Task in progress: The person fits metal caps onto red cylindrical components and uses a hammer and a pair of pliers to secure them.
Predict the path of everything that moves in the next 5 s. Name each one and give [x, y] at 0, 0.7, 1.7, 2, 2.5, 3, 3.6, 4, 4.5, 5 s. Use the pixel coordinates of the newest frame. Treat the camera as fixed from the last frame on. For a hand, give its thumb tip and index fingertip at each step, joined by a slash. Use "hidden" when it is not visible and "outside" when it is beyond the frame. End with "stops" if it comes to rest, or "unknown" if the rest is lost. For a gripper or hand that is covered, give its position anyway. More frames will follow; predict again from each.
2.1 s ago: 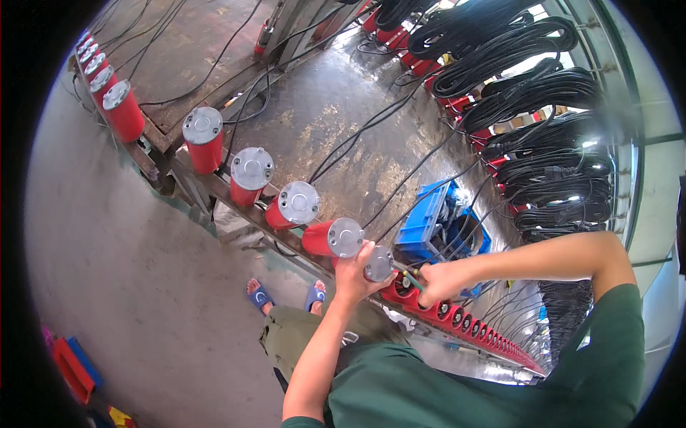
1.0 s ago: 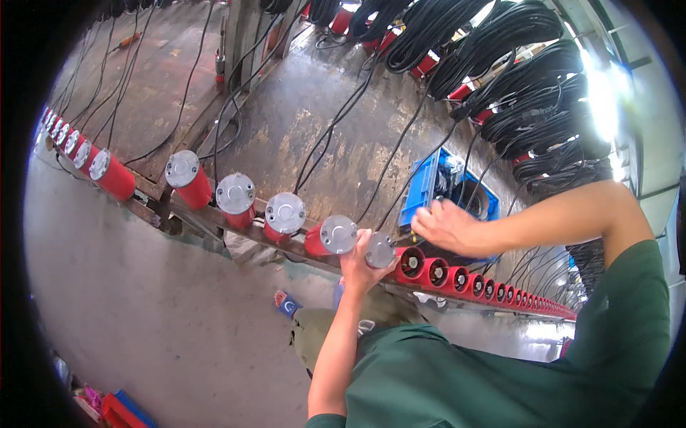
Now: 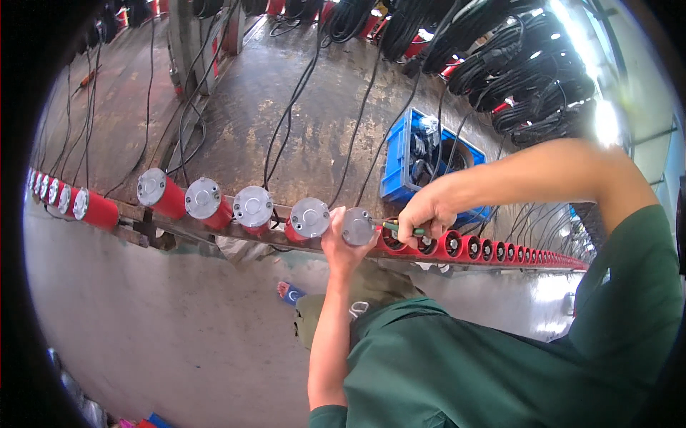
green-handled pliers: [396, 227] [472, 216] [464, 186] hidden hidden hidden hidden hidden hidden hidden
round silver metal cap: hidden hidden hidden hidden hidden hidden hidden [445, 186] [448, 205] [490, 217]
right hand: [413, 250]/[413, 240] [465, 205]/[465, 213] [452, 177]/[464, 182] [459, 177]/[481, 169] [448, 158]/[448, 154] [441, 151]/[443, 153] [457, 151]/[453, 148] [474, 159]/[468, 157] [507, 184]/[501, 181] [495, 205]/[494, 200]

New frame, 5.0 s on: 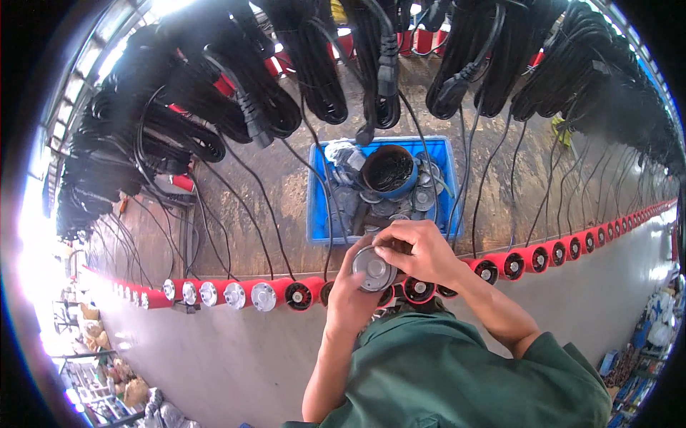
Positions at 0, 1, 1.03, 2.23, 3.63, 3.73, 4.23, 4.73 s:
round silver metal cap: [373, 269] [320, 296] [316, 301] [261, 342] [288, 332] [289, 331] [310, 307] [303, 297]
left hand: [364, 281]/[368, 236] [329, 322]/[300, 277] [326, 325]/[297, 278] [255, 351]/[250, 328] [267, 339]/[279, 319] [274, 336]/[285, 319] [306, 327]/[286, 311] [320, 308]/[281, 288]
right hand: [382, 249]/[379, 241] [400, 177]/[403, 170] [403, 176]/[404, 170] [303, 291]/[301, 286] [302, 344]/[293, 327] [301, 348]/[293, 333] [318, 302]/[319, 293] [310, 292]/[313, 283]

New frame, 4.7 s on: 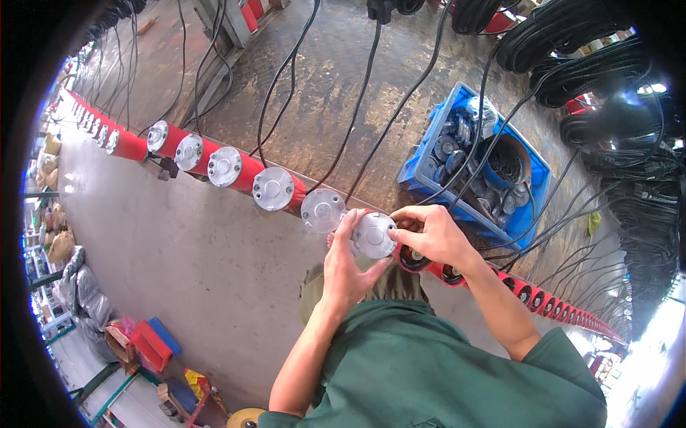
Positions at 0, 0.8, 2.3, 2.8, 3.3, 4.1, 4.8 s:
green-handled pliers: hidden hidden hidden hidden hidden [529, 204] [420, 222]
left hand: [386, 259]/[353, 211] [384, 256]/[366, 220] [379, 251]/[349, 224] [394, 253]/[360, 216] [371, 237]/[353, 210] [396, 241]/[361, 202] [407, 244]/[377, 208]
right hand: [392, 235]/[391, 223] [397, 238]/[391, 223] [359, 200]/[359, 196] [370, 208]/[363, 205] [374, 184]/[374, 179] [519, 215]/[520, 203] [456, 213]/[431, 205]

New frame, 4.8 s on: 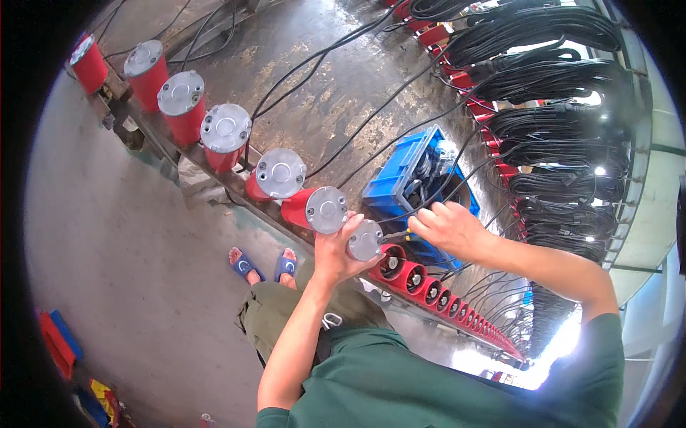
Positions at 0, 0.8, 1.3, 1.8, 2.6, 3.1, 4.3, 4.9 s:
green-handled pliers: [401, 235] [398, 235] [412, 232] [391, 225] [386, 254] [437, 249] hidden hidden
left hand: [377, 255]/[362, 217] [379, 253]/[363, 214] [379, 253]/[364, 215] [381, 252]/[365, 214] [386, 251]/[372, 213] [362, 249]/[344, 212] [424, 220]/[423, 219] [416, 251]/[440, 228]
right hand: [431, 232]/[418, 222] [432, 247]/[425, 230] [435, 259]/[422, 221] [419, 233]/[410, 222] [406, 289]/[397, 280] [436, 252]/[423, 250] [425, 186]/[432, 185] [459, 190]/[460, 186]

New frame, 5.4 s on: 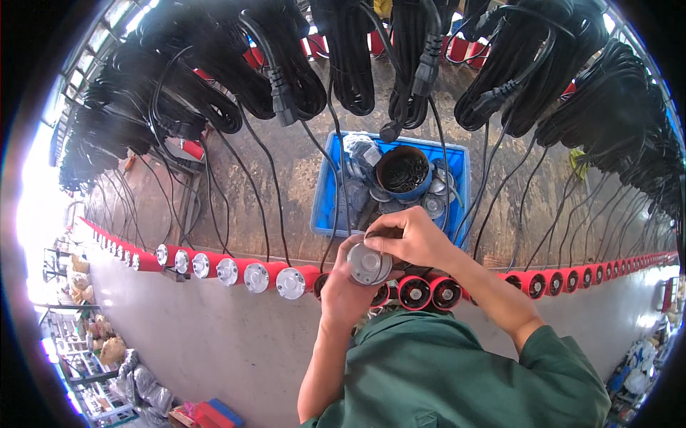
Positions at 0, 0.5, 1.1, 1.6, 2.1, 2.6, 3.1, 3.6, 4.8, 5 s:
round silver metal cap: [369, 263] [344, 271] [302, 294] [283, 332] [291, 340] [298, 334] [302, 328] [309, 328] [332, 288] [332, 287]
left hand: [349, 261]/[360, 232] [350, 294]/[329, 247] [289, 311]/[288, 275] [273, 343]/[268, 318] [282, 348]/[274, 325] [290, 342]/[282, 320] [295, 335]/[288, 313] [299, 333]/[295, 312] [356, 296]/[310, 283] [355, 294]/[311, 282]
right hand: [370, 243]/[369, 235] [365, 254]/[369, 249] [374, 248]/[370, 247] [344, 282]/[339, 274] [340, 292]/[325, 281] [340, 292]/[326, 282] unknown

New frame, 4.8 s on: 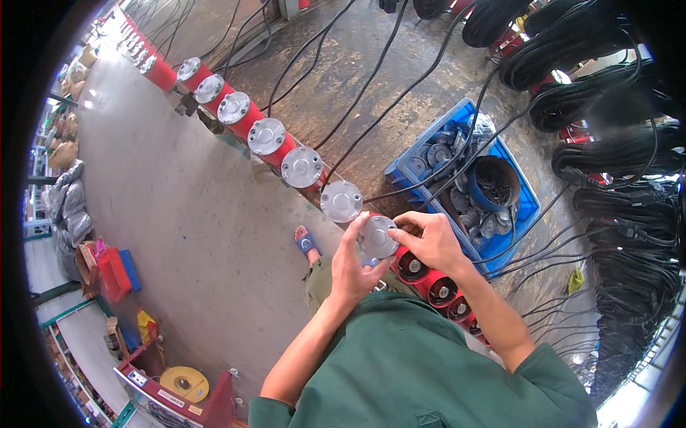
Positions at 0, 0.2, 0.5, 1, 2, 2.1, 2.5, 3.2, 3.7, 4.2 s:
round silver metal cap: [377, 236] [378, 235] [377, 236] [378, 235] [377, 234] [377, 234] [373, 233] [381, 234] [382, 232] [393, 229]
hammer with dark handle: [446, 201] [446, 201] [446, 201] [446, 201] [450, 201] [450, 201] [451, 201] [421, 249] [421, 241] [421, 242]
left hand: [391, 259]/[361, 217] [392, 256]/[363, 216] [389, 255]/[365, 216] [387, 255]/[377, 226] [384, 254]/[379, 231] [384, 254]/[378, 231] [395, 250]/[365, 209] [399, 247]/[373, 211] [401, 246]/[375, 210] [408, 246]/[379, 208]
right hand: [392, 234]/[395, 224] [393, 235]/[396, 224] [405, 229]/[399, 217] [398, 238]/[391, 225] [445, 188]/[442, 186] [449, 185]/[446, 185] [449, 215]/[462, 211] [420, 273]/[426, 269] [411, 267]/[422, 264] [414, 265]/[422, 261]

